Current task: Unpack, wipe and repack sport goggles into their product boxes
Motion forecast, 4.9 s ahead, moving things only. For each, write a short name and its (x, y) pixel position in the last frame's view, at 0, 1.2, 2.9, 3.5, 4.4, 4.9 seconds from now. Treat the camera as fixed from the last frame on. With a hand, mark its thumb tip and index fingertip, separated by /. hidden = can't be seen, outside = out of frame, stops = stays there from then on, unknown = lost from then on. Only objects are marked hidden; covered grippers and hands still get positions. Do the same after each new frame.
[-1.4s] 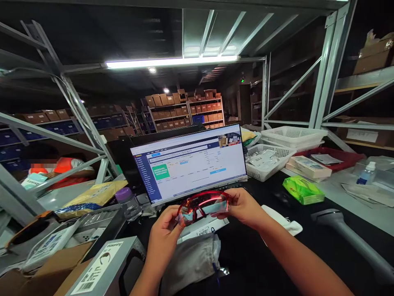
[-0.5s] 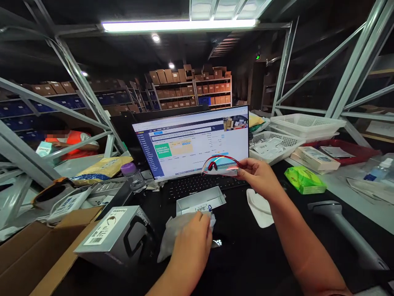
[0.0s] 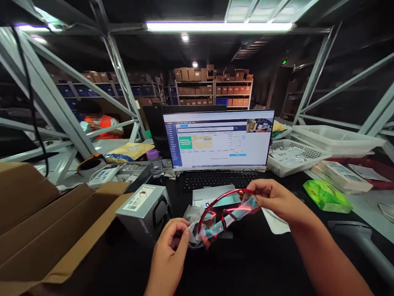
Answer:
red sport goggles: (228, 214) (225, 239) hidden hidden hidden hidden
grey drawstring pouch: (193, 225) (190, 227) (193, 222) (200, 216) (211, 219) (205, 211)
left hand: (190, 227)/(189, 236) (201, 250)/(206, 257) unknown
right hand: (249, 199)/(247, 198) (237, 247)/(237, 248) (213, 228)/(210, 231) (209, 229)/(209, 230) (246, 178)/(247, 176) (251, 172)/(255, 172)

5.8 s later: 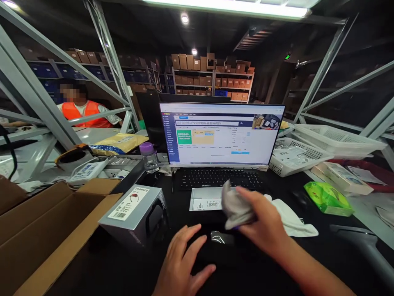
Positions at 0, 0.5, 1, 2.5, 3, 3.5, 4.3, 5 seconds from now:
grey drawstring pouch: (237, 206) (227, 243) (207, 257) (236, 250) hidden hidden hidden hidden
black zippered goggle case: (219, 248) (209, 261) (204, 255) (237, 247) (241, 252) (233, 265) (244, 239) (248, 260)
left hand: (208, 260)/(205, 239) (214, 286)/(225, 280) (217, 295)/(224, 281) (220, 265)/(227, 226) (220, 266)/(230, 229) (221, 273)/(221, 236) (227, 282)/(222, 223) (230, 281)/(227, 230)
right hand: (240, 217)/(236, 191) (224, 262)/(221, 216) (216, 259)/(214, 261) (263, 246)/(258, 250) (271, 253)/(290, 269) (216, 249)/(229, 266) (259, 188)/(267, 206) (268, 220)/(280, 246)

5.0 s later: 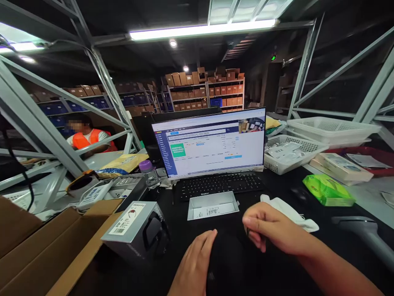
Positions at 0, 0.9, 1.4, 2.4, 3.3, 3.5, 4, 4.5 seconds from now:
black zippered goggle case: (233, 259) (260, 178) (251, 199) (204, 243) (253, 224) (251, 234) (233, 255) (253, 268)
silver inner box tray: (212, 206) (212, 206) (218, 241) (209, 241) (247, 227) (244, 237) (235, 255) (256, 270)
silver box sleeve with goggle picture: (137, 231) (137, 231) (137, 231) (137, 231) (177, 215) (190, 219) (190, 241) (196, 247)
left hand: (224, 283)/(215, 233) (202, 227)/(202, 214) (199, 266)/(200, 272) (163, 263)/(136, 257) (145, 215)/(153, 216) (165, 218)/(174, 220) (170, 240)/(165, 243) (173, 247)/(169, 233)
right hand: (242, 217)/(259, 241) (277, 171)/(276, 154) (268, 179)/(263, 163) (223, 250)/(225, 242) (255, 261)/(283, 261) (255, 277)/(278, 277) (240, 295)/(248, 282) (274, 280)/(279, 243)

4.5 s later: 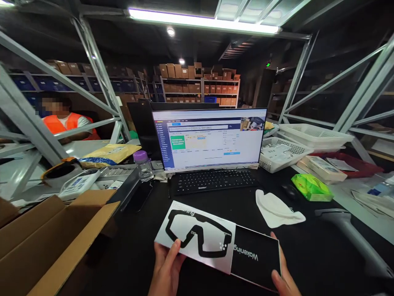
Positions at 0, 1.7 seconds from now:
silver box sleeve with goggle picture: (197, 237) (201, 222)
grey barcode scanner: (349, 233) (341, 227)
left hand: (177, 236)/(169, 224) (199, 235)/(191, 216)
right hand: (272, 263)/(273, 232) (332, 222)/(330, 232)

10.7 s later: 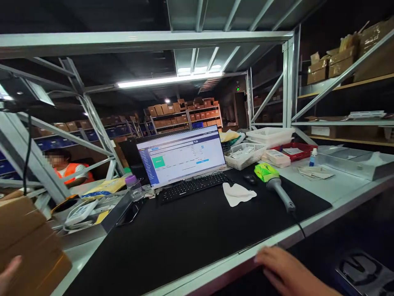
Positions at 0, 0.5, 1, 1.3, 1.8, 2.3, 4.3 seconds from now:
white wiping cloth: (238, 194) (230, 193) (213, 181) (214, 185) stops
right hand: (266, 271)/(253, 267) (242, 195)/(233, 192) (215, 178)/(213, 178) (160, 234)/(156, 233) (129, 259)/(128, 262) outside outside

